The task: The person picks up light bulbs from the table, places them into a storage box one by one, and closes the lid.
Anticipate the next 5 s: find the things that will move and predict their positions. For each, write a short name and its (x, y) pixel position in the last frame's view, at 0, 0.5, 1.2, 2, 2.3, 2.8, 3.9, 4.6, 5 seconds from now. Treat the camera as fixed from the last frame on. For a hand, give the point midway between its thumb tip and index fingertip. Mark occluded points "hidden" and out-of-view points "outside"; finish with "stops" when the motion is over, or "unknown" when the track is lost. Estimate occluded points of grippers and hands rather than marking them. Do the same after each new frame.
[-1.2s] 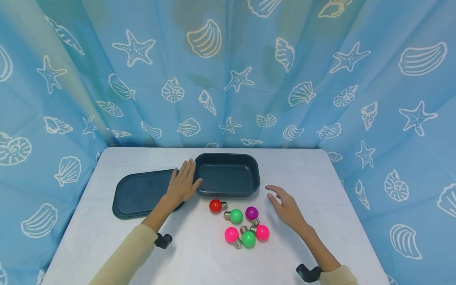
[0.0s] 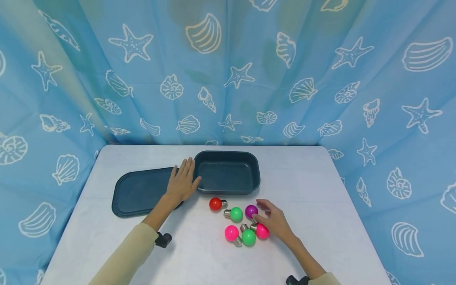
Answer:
purple light bulb: (252, 212) (253, 211) (259, 193) (247, 173) (240, 169) (233, 168) (215, 167) (211, 167) (211, 167)
right hand: (257, 206) (256, 207) (262, 192) (250, 171) (244, 168) (237, 166) (219, 164) (216, 164) (215, 164)

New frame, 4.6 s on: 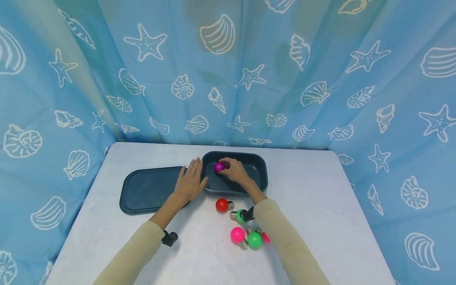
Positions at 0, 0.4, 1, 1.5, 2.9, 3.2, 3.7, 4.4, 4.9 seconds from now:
pink light bulb: (266, 238) (266, 238) (266, 238) (266, 238) (266, 238) (269, 234) (274, 224) (265, 195) (248, 178)
right hand: (223, 165) (222, 165) (232, 164) (252, 183) (267, 226) (267, 229) (272, 221) (264, 193) (247, 177)

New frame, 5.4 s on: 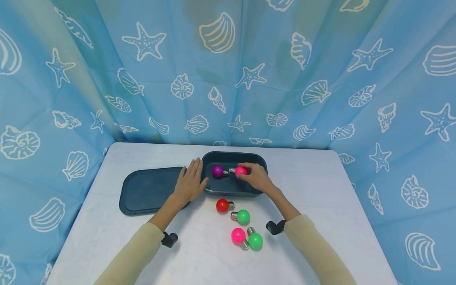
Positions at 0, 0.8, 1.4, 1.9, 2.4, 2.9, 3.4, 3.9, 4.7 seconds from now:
right hand: (241, 168) (239, 166) (238, 166) (238, 166) (244, 166) (255, 177) (260, 200) (258, 222) (255, 233)

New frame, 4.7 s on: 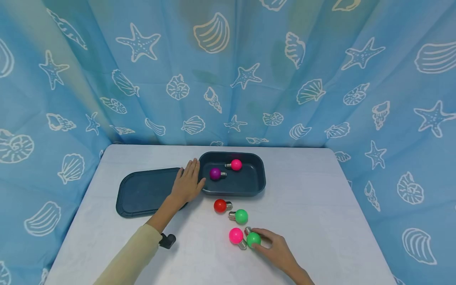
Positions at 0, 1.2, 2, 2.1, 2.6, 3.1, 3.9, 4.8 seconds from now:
green light bulb: (253, 239) (264, 210) (256, 177) (255, 177) (248, 170) (245, 172) stops
right hand: (253, 233) (265, 206) (259, 176) (256, 174) (249, 169) stops

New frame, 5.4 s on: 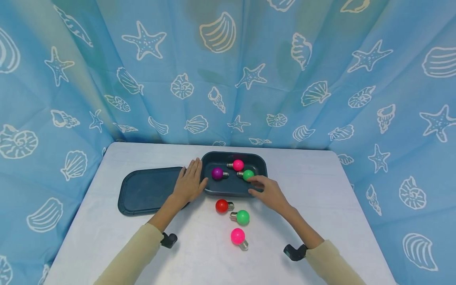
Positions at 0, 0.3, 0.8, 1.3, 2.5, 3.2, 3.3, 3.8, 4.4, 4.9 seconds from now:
green light bulb: (242, 217) (242, 217) (242, 217) (242, 216) (229, 190) (224, 182) (223, 182) (223, 184) stops
right hand: (251, 184) (249, 199) (244, 211) (243, 213) (233, 188) (227, 179) stops

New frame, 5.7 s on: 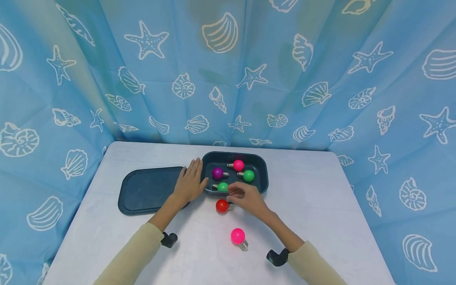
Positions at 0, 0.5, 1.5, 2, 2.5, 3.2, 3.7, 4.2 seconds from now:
red light bulb: (223, 206) (223, 206) (222, 211) (224, 209) (234, 189) (233, 179) (228, 177) (227, 178)
right hand: (231, 192) (232, 205) (229, 209) (233, 206) (242, 188) (240, 177) (236, 176) (235, 177)

